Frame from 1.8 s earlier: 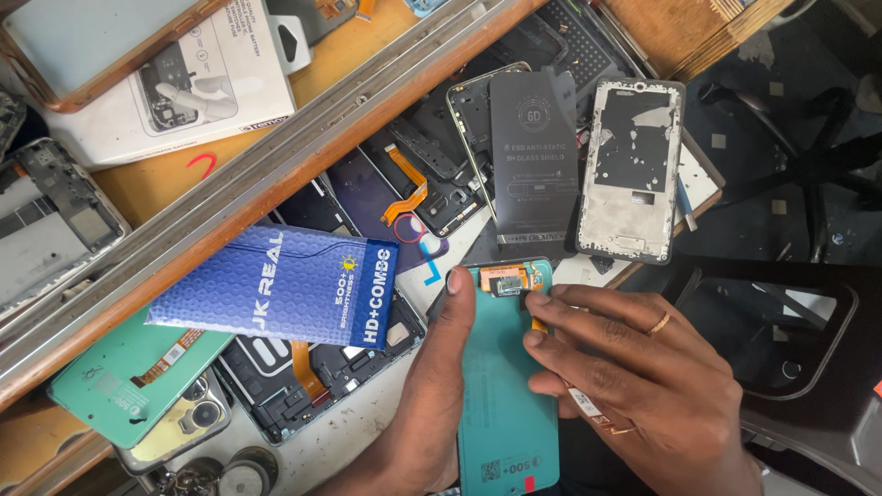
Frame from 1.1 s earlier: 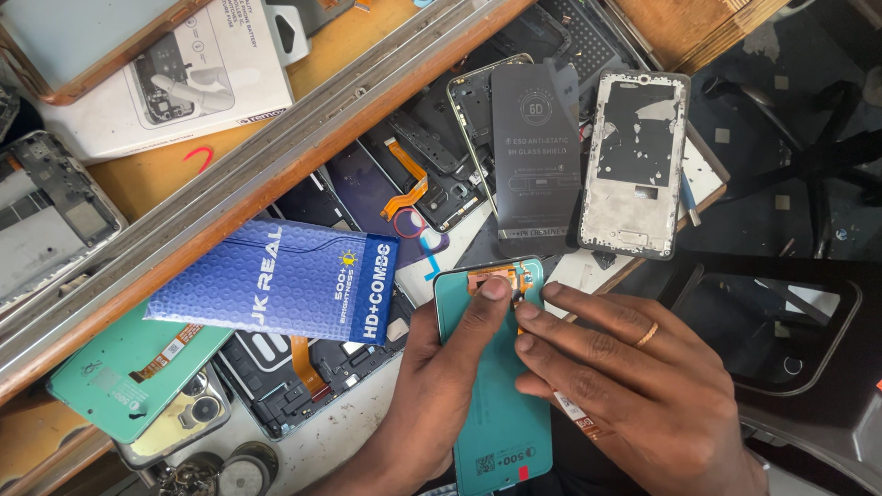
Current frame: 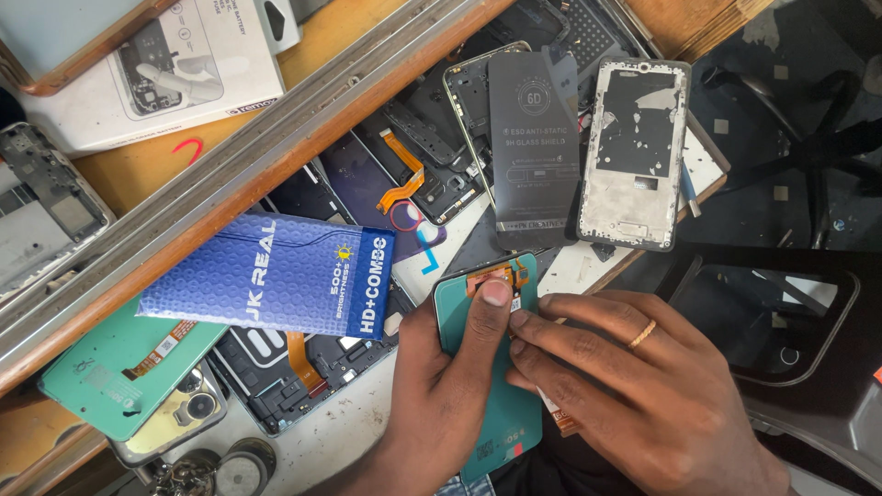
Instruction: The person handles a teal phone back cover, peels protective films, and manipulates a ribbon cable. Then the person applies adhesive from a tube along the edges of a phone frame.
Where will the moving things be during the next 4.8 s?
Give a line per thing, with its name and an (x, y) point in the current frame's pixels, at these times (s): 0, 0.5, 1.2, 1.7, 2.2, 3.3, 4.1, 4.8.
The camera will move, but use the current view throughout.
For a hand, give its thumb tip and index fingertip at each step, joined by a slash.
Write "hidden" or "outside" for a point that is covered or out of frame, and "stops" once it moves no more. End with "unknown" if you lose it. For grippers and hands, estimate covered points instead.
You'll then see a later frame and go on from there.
teal-backed phone display with ribbon cable: (496, 369) (480, 364) (505, 369) (479, 384) (499, 380) (542, 365) (537, 370) (537, 374)
small red film pull tab: (518, 449) (502, 445) (526, 446) (507, 474) hidden hidden hidden hidden
left hand: (499, 292)/(527, 319) (482, 296)/(507, 320) (499, 291)/(525, 316) (487, 308)/(503, 334) (513, 314)/(533, 303) (532, 302)/(543, 309) (512, 283)/(547, 315) (528, 290)/(554, 301)
right hand: (533, 404)/(525, 357) (528, 400)/(523, 349) (546, 398)/(529, 350) (510, 432)/(515, 389) (570, 314)/(559, 270) (562, 304)/(543, 290) (595, 288)/(549, 287) (561, 293)/(554, 290)

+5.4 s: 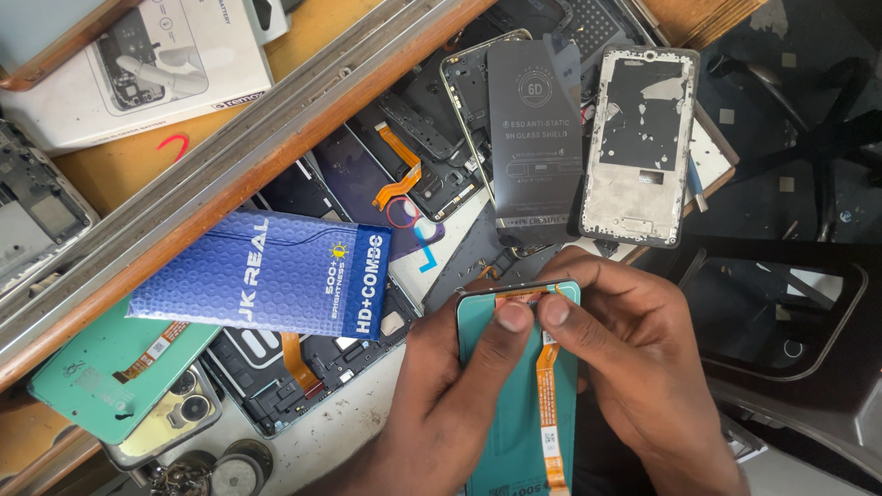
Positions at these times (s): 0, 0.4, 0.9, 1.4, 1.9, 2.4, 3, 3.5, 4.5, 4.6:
teal-backed phone display with ribbon cable: (515, 400) (512, 397) (507, 387) (518, 390) (506, 389) (491, 376) (643, 282) (613, 405) (564, 417) (568, 415)
small red film pull tab: hidden hidden (531, 488) (537, 478) (527, 487) (648, 365) (768, 245) (599, 308) (558, 338) (562, 335)
left hand: (516, 312)/(547, 309) (515, 306)/(547, 309) (515, 295)/(532, 319) (531, 305)/(549, 315) (515, 302)/(537, 319) (437, 276)/(509, 281) (543, 318)/(546, 304) (604, 428)/(587, 344) (562, 367)/(551, 334) (564, 363)/(553, 330)
right hand: (553, 306)/(535, 301) (568, 293)/(527, 287) (533, 327)/(518, 284) (540, 320)/(528, 293) (532, 324)/(522, 291) (531, 467)/(502, 347) (738, 284)/(721, 263) (670, 334)/(644, 313) (608, 379)/(614, 352) (611, 376)/(618, 349)

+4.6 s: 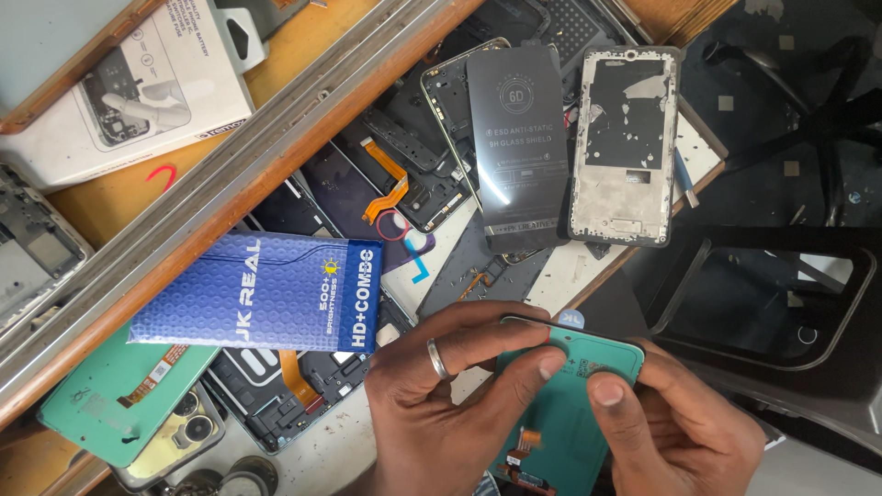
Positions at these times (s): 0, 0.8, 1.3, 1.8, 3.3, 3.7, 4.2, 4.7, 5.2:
teal-backed phone display with ribbon cable: (562, 413) (558, 391) (557, 399) (552, 410) (559, 403) (556, 407) (561, 423) stops
small red film pull tab: (549, 335) (568, 316) (580, 304) hidden (535, 316) (535, 323) stops
left hand: (553, 362)/(539, 329) (568, 368)/(559, 345) (559, 358)/(532, 299) (524, 331)/(522, 306) (550, 344)/(526, 305) (543, 345)/(527, 309) (549, 357)/(538, 310) (546, 347)/(546, 324) (551, 354)/(551, 326)
right hand: (606, 372)/(612, 344) (598, 363)/(603, 333) (593, 360)/(591, 331) (580, 368)/(569, 344) (591, 364)/(590, 346) (588, 362)/(585, 338) (600, 359)/(584, 335) stops

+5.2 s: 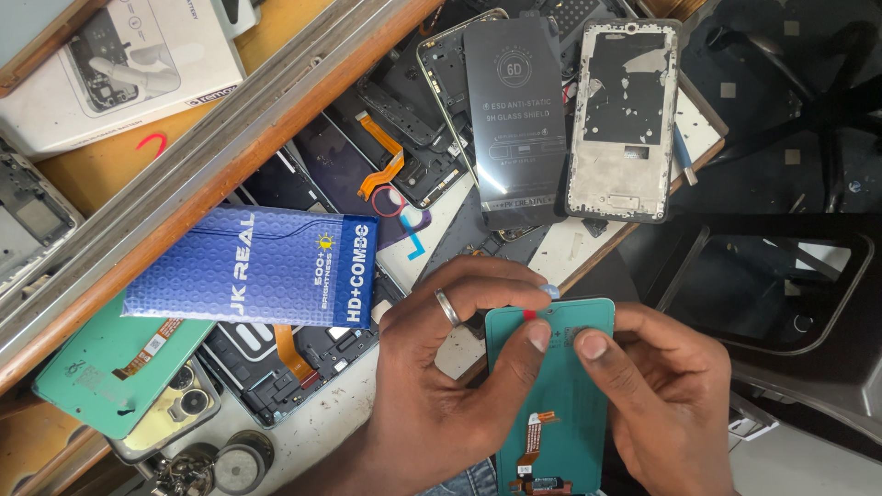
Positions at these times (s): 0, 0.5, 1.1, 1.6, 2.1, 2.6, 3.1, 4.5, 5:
teal-backed phone display with ribbon cable: (550, 402) (547, 408) (562, 415) (586, 434) (590, 394) (716, 454) (627, 441) (252, 306) (261, 273)
small red film pull tab: (529, 314) (511, 298) (481, 324) (457, 345) stops
left hand: (541, 329)/(542, 300) (518, 310)/(518, 289) (481, 277)/(493, 280) (359, 282)/(374, 276) (424, 315)/(476, 319) (577, 489)/(579, 422) (549, 447)/(524, 391) (247, 347)/(206, 320) (232, 334)/(176, 327)
right hand: (591, 339)/(574, 316) (587, 337)/(570, 316) (597, 333)/(575, 328) (622, 318)/(597, 307) (611, 295)/(584, 278) (627, 367)/(557, 335) (692, 297)/(594, 278) (357, 259)/(357, 213) (368, 272)/(368, 220)

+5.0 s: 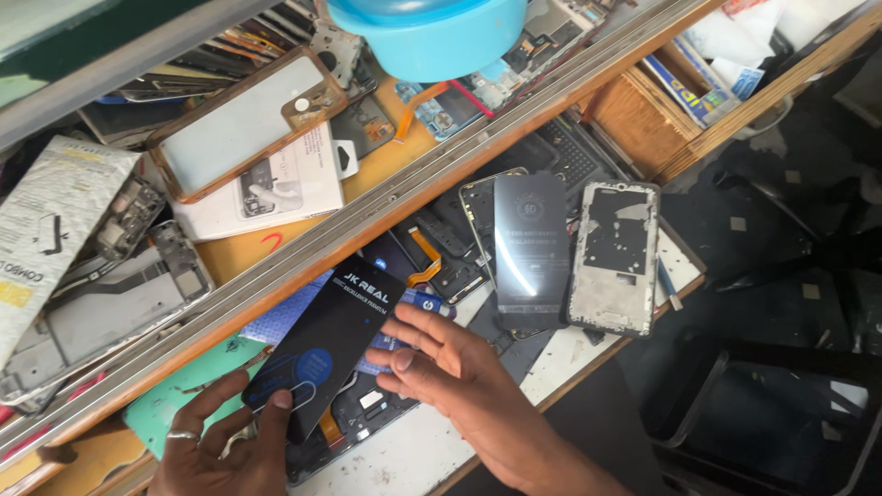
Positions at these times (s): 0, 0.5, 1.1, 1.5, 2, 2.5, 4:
silver and black phone frame: (613, 256) (613, 256) (613, 256) (618, 261) (611, 257) (484, 376) (452, 388)
left hand: (281, 395)/(241, 382) (286, 399)/(248, 387) (261, 396)/(220, 399) (376, 405)/(351, 396) (504, 355)/(521, 348) (405, 291)/(523, 286) (367, 302)/(476, 299)
right hand: (400, 354)/(403, 313) (441, 382)/(434, 334) (659, 332)/(656, 335) (661, 327)/(654, 311) (648, 336)/(636, 313) (551, 452)/(543, 421) (820, 364)/(809, 365)

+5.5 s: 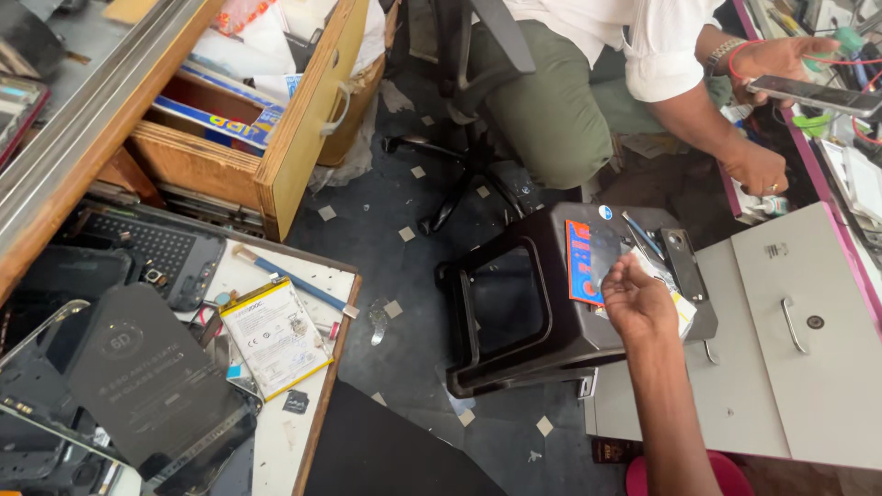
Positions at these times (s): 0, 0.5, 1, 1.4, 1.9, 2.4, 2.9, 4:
white T-7000 adhesive tube: hidden hidden (645, 130) (601, 220) (489, 289) (293, 380) (284, 396) outside
right hand: (634, 250)/(627, 244) (643, 252)/(645, 245) (746, 230)/(666, 216) (625, 204)/(597, 202) (477, 336)/(479, 277) (290, 447)/(272, 486) (269, 449)/(247, 404) (252, 482)/outside

